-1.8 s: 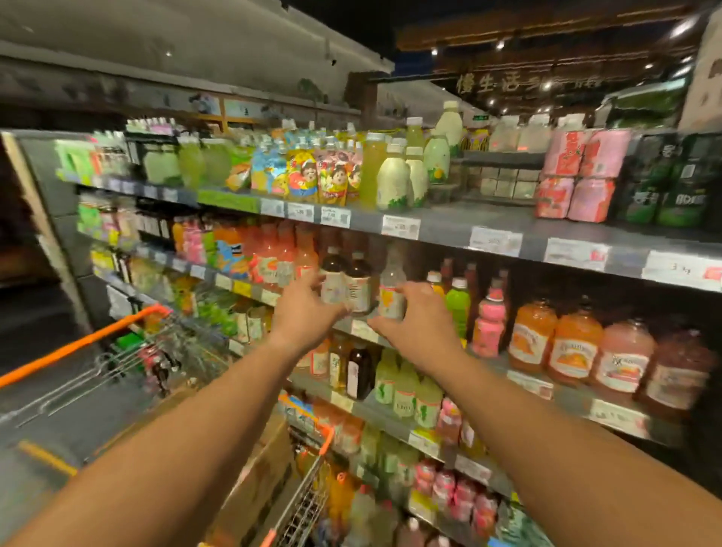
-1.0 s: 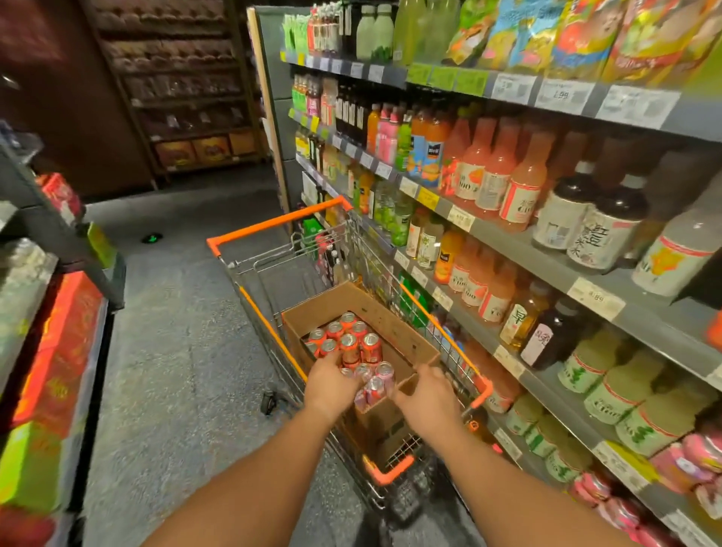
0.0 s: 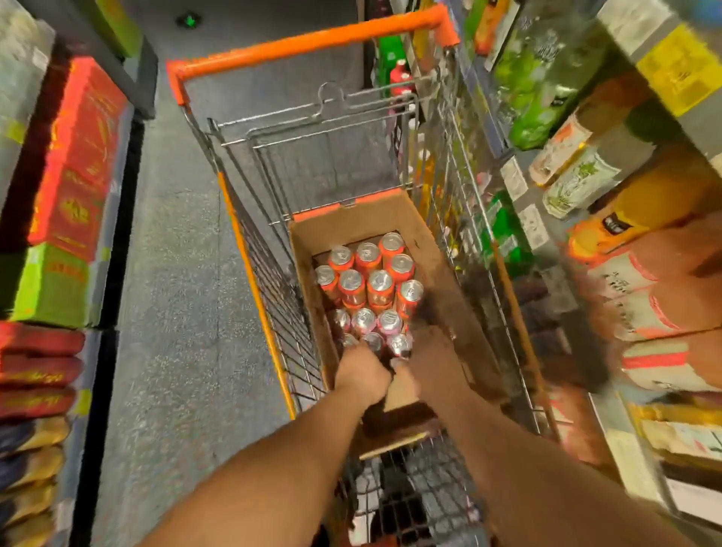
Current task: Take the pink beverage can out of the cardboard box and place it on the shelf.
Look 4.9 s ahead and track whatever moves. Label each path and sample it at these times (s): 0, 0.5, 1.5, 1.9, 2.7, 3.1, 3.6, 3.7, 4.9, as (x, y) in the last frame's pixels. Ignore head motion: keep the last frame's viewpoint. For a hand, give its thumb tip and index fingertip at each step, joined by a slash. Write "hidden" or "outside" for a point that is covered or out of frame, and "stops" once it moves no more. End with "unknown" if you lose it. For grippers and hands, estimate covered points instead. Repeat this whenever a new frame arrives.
pink beverage can: (373, 345) (373, 345) (377, 338) (392, 305) hidden hidden hidden hidden hidden
pink beverage can: (400, 347) (399, 344) (405, 334) (484, 346) hidden hidden hidden hidden hidden
left hand: (379, 365)/(373, 362) (361, 365)/(357, 368) (388, 333)/(377, 328) (402, 341)/(389, 288) unknown
right hand: (391, 357)/(408, 338) (403, 352)/(403, 338) (410, 335)/(410, 320) (447, 342)/(524, 326) unknown

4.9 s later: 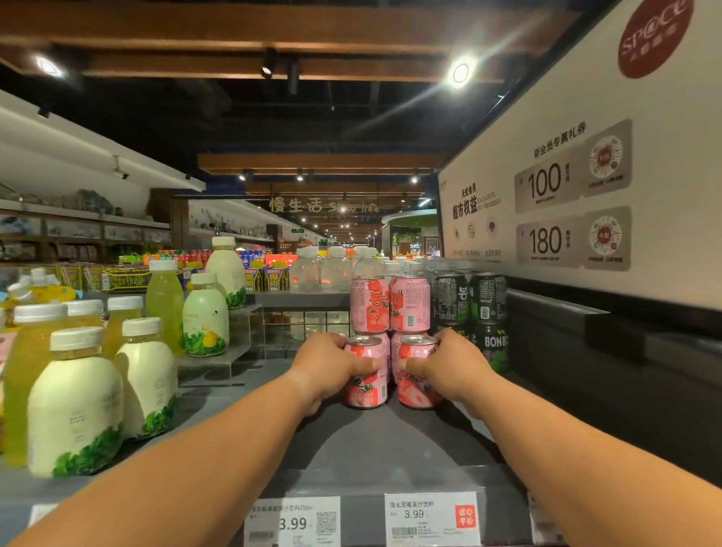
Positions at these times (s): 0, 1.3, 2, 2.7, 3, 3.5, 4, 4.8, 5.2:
left hand: (379, 368)/(369, 354) outside unknown
right hand: (396, 365)/(426, 348) outside/(91, 454) unknown

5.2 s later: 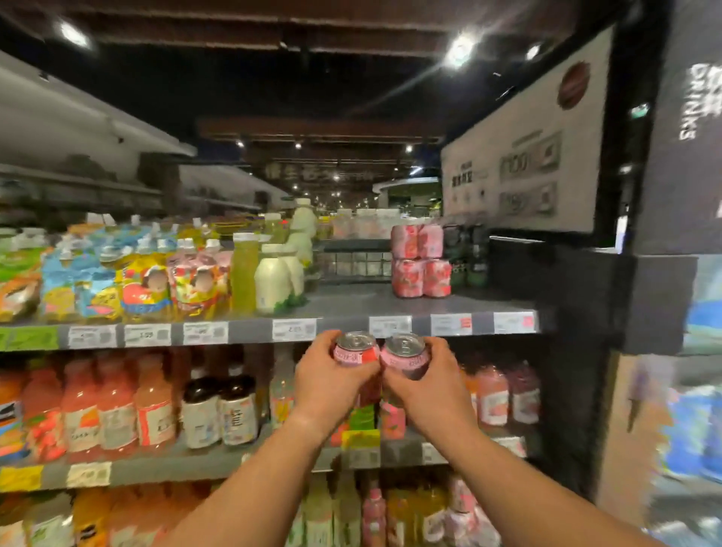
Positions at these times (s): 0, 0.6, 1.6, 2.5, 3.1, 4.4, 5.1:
pink beverage can: (355, 359) (424, 249) (417, 238) (417, 237) (422, 236) hidden hidden
pink beverage can: (405, 361) (461, 253) (440, 241) (438, 241) (437, 243) hidden hidden
left hand: (380, 366)/(354, 341) (435, 252)/(424, 242) (425, 233)/(416, 230) (421, 236)/(408, 226) (420, 237)/(411, 235) outside outside
right hand: (382, 371)/(408, 344) (452, 249)/(468, 232) (431, 230)/(439, 232) (427, 232)/(439, 229) (428, 242)/(441, 238) outside/(11, 494) outside

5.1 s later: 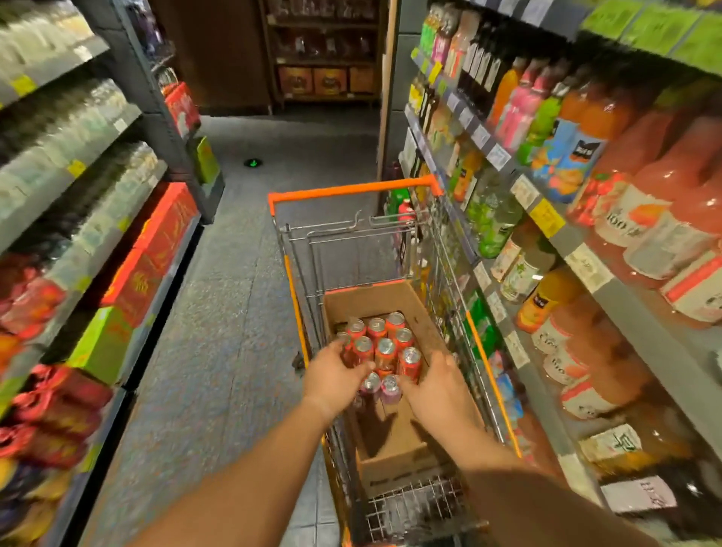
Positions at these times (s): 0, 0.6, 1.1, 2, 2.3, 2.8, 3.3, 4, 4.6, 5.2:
pink beverage can: hidden hidden (352, 408) (389, 370) (413, 340) outside hidden hidden hidden hidden
pink beverage can: (390, 390) (390, 390) (387, 383) (406, 370) (446, 348) outside hidden hidden hidden hidden
left hand: (374, 365)/(356, 346) (381, 386)/(367, 382) (360, 413)/(354, 426) (383, 378)/(378, 358) (420, 349)/(413, 329) outside unknown
right hand: (397, 374)/(428, 358) (390, 387)/(402, 368) (387, 394)/(388, 383) (405, 378)/(410, 361) (435, 343)/(462, 341) outside unknown

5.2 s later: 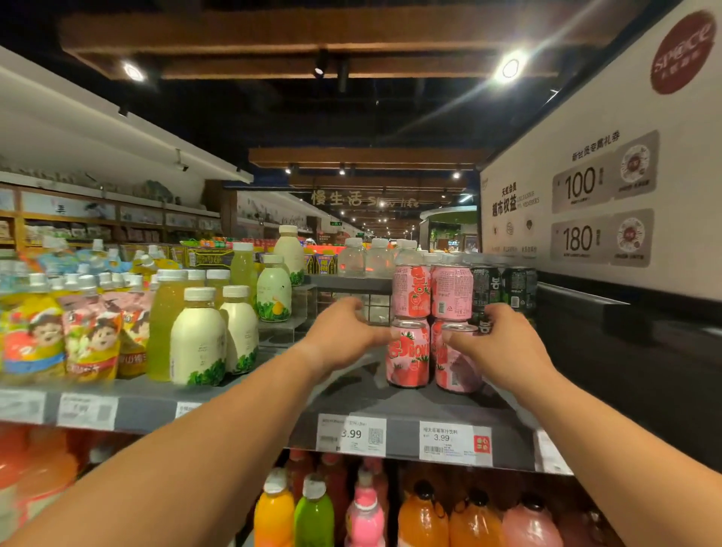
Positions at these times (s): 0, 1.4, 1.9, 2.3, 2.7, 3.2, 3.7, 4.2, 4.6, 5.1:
pink beverage can: hidden hidden hidden hidden outside outside outside (318, 434) (396, 298) (407, 293)
pink beverage can: hidden hidden outside outside outside outside outside (398, 537) (483, 321) (468, 293)
left hand: (400, 336)/(363, 305) outside outside unknown
right hand: (439, 335)/(476, 318) outside outside unknown

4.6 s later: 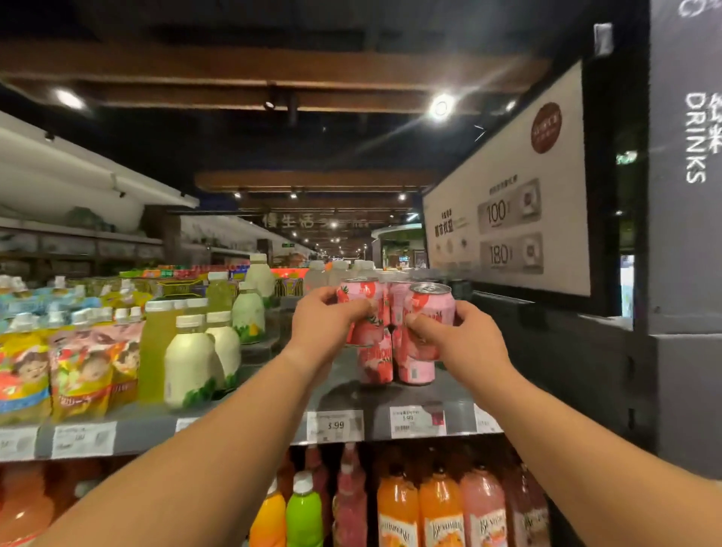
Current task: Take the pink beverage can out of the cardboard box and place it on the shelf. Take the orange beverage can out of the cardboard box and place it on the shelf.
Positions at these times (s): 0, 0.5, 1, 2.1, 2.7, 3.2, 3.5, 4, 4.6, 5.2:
pink beverage can: (429, 320) (419, 302) (413, 306) (413, 306) (414, 307) (416, 306) (416, 306) hidden hidden hidden
left hand: (375, 308)/(366, 301) (376, 298)/(369, 293) (379, 308)/(373, 299) (389, 326)/(376, 309) (392, 329)/(377, 314) (376, 334)/(328, 305) (346, 443)/(303, 401) outside unknown
right hand: (407, 318)/(423, 313) (405, 296)/(416, 298) (397, 301)/(410, 306) (395, 327)/(417, 313) (395, 334)/(419, 316) (412, 349)/(453, 314) (431, 411)/(455, 367) outside outside outside

